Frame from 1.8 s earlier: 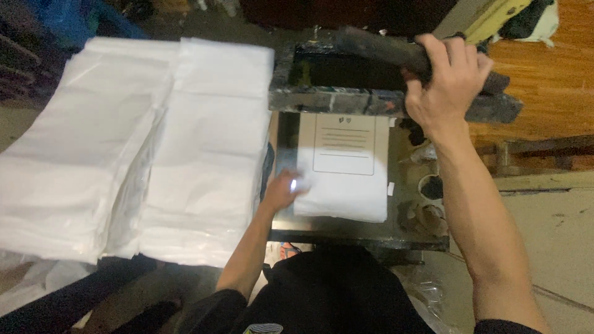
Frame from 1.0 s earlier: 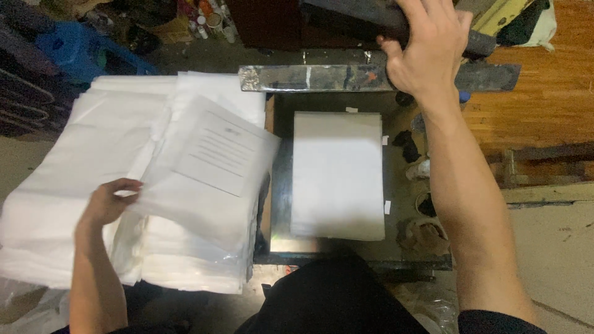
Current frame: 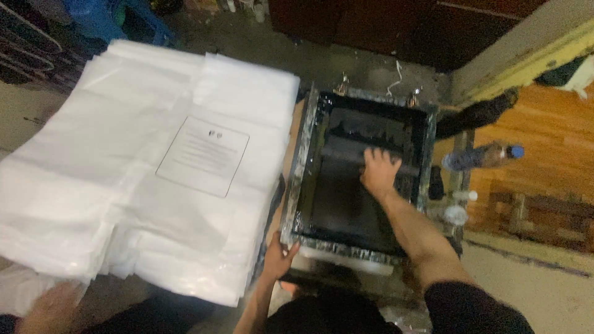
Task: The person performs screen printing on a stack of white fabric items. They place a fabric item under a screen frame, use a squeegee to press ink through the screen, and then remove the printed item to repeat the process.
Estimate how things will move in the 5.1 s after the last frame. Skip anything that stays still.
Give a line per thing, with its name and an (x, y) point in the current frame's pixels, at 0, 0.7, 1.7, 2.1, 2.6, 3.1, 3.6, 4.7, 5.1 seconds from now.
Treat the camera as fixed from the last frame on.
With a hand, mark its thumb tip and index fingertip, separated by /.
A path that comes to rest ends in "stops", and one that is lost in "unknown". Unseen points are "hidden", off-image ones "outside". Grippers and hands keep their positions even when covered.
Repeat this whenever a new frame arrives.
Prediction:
black squeegee: (369, 161) (401, 174) (446, 123) (376, 188) (366, 151) (370, 205) (437, 114) (405, 142) (362, 190)
ink-stained screen printing frame: (360, 174) (374, 147) (404, 153) (365, 157) (356, 172) (359, 157) (406, 140) (369, 138) (349, 168)
thin white fabric bag: (345, 262) (345, 262) (209, 188) (50, 307) hidden hidden hidden hidden hidden
thin white fabric bag: hidden hidden (339, 253) (339, 253) (339, 253) (339, 253) (348, 200) (216, 195) (198, 214)
left hand: (299, 239)/(282, 230) (294, 188)/(290, 177) (132, 201)/(120, 171) (305, 215)/(291, 208) (297, 238)/(279, 229) (284, 216)/(282, 216) (309, 226)/(305, 223) (190, 188)/(180, 167) (297, 236)/(282, 219)
right hand: (364, 170)/(366, 155) (398, 190)/(408, 170) (424, 136)/(449, 115) (367, 199)/(373, 177) (360, 163)/(363, 145) (364, 211)/(367, 196) (427, 126)/(447, 104) (405, 153)/(420, 134) (356, 192)/(359, 180)

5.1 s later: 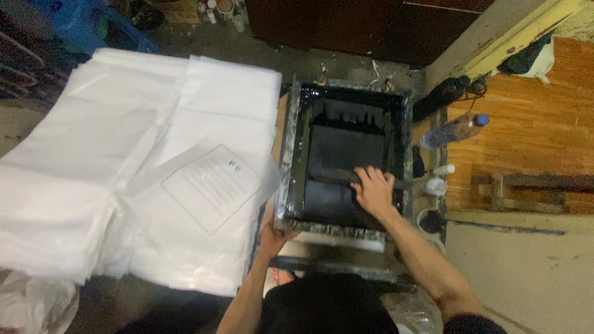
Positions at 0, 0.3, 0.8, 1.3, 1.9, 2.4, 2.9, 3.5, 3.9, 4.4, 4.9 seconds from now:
black squeegee: (360, 180) (354, 132) (355, 202) (360, 169) (358, 205) (399, 92) (411, 77) (391, 103) (387, 100) (385, 101) (382, 119)
ink-stained screen printing frame: (345, 160) (339, 181) (343, 154) (348, 172) (346, 154) (376, 131) (374, 112) (372, 129) (370, 130) (367, 132) (363, 138)
thin white fabric bag: (339, 241) (339, 241) (339, 241) (339, 241) (339, 241) (332, 197) (234, 202) (210, 202) (210, 202) hidden hidden
thin white fabric bag: hidden hidden hidden hidden hidden hidden (331, 214) (331, 190) (327, 191) (330, 188) (330, 198)
left hand: (299, 233)/(281, 218) (292, 258)/(282, 239) (296, 232)/(284, 218) (296, 244)/(279, 236) (294, 224)/(278, 223) (291, 226)/(287, 226) (153, 221)/(145, 204) (300, 202)/(293, 207) (289, 211)/(285, 221) (289, 208)/(283, 210) (293, 204)/(277, 191)
right hand: (354, 183)/(356, 170) (349, 148)/(350, 128) (349, 215)/(350, 195) (356, 176)/(355, 160) (355, 214)/(358, 197) (386, 108)/(406, 84) (379, 74)/(414, 61) (374, 113)/(392, 92) (373, 113)/(391, 90) (369, 114)/(388, 90) (376, 136)/(391, 109)

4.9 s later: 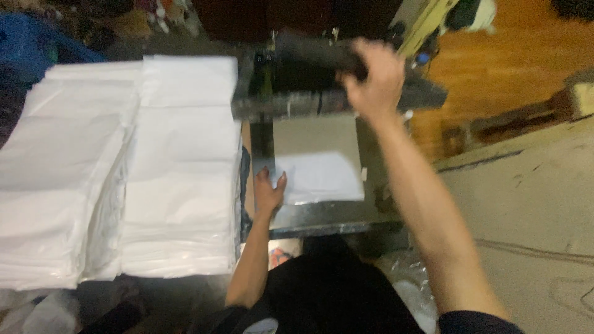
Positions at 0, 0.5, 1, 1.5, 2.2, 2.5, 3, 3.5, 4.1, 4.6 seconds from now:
black squeegee: (348, 58) (341, 172) (336, 118) (369, 168) (361, 163) (358, 160) (352, 156) (332, 172) (336, 192) (348, 61)
ink-stained screen printing frame: (334, 82) (327, 129) (330, 149) (340, 131) (338, 131) (337, 131) (336, 131) (321, 149) (318, 144) (330, 101)
thin white fabric bag: (317, 158) (333, 211) (333, 211) (333, 211) (334, 183) (266, 203) outside outside outside hidden
thin white fabric bag: hidden hidden hidden hidden hidden (338, 210) (338, 210) (338, 210) (338, 210) (309, 180)
left hand: (284, 176)/(266, 168) (292, 205)/(273, 204) (294, 237)/(271, 233) (295, 199)/(269, 195) (313, 234)/(311, 227) (179, 246)/(186, 227) (254, 203)/(260, 196) (255, 212)/(266, 213) (254, 218)/(256, 216) (280, 221)/(275, 232)
right hand: (346, 78)/(354, 44) (341, 182)/(336, 158) (340, 134)/(336, 112) (371, 178)/(371, 162) unknown

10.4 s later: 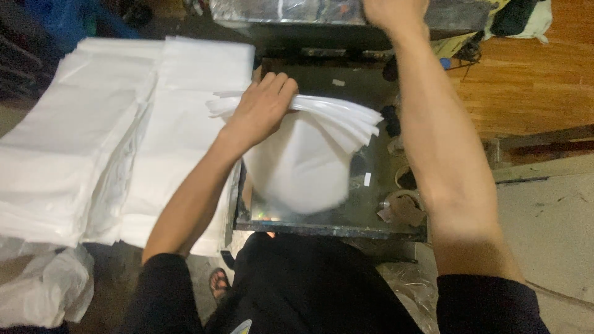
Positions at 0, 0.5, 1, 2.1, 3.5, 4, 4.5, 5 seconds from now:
black squeegee: hidden hidden hidden outside outside (377, 4) outside (379, 7)
ink-stained screen printing frame: hidden hidden hidden (350, 31) (355, 33) (357, 45) (360, 33) (359, 41)
stack of white fabric bags: (302, 147) (328, 131) (324, 138) (326, 148) (332, 151) (331, 159) (330, 146) (338, 154)
left hand: (271, 109)/(287, 93) (313, 188)/(321, 180) (312, 197)/(320, 188) (297, 108)/(282, 100) (311, 85)/(284, 72) (294, 126)/(269, 121) (297, 160)/(278, 154) (301, 108)/(284, 109)

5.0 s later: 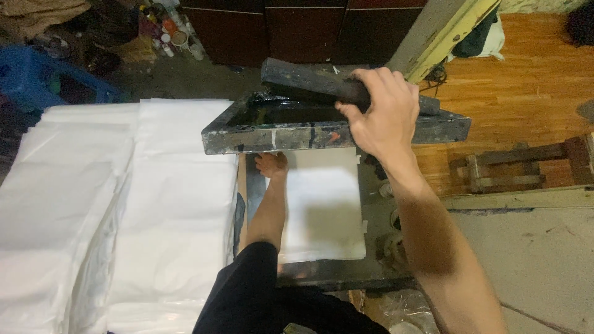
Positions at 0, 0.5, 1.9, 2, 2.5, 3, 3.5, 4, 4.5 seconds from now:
black squeegee: (348, 89) (352, 86) (357, 72) (361, 75) (346, 217) (328, 124) (341, 203) (344, 195) (346, 157)
ink-stained screen printing frame: (332, 121) (336, 120) (331, 107) (335, 112) (333, 164) (328, 193) (329, 158) (335, 167) (336, 186)
stack of white fabric bags: (322, 199) (317, 201) (315, 189) (317, 191) (318, 269) stops
left hand: (280, 153)/(263, 155) (273, 153)/(262, 154) (291, 261)/(264, 229) (291, 257)/(263, 227) (295, 246)/(277, 229) (293, 281)/(279, 258) (297, 239)/(284, 228) (298, 254)/(275, 247) (298, 271)/(284, 263)
right hand: (339, 108)/(352, 79) (341, 106)/(354, 76) (334, 76)/(361, 60) (339, 83)/(361, 60) (350, 217)/(350, 205) (323, 138)/(323, 118) (341, 216)/(338, 192) (344, 201)/(342, 186) (340, 172)/(340, 153)

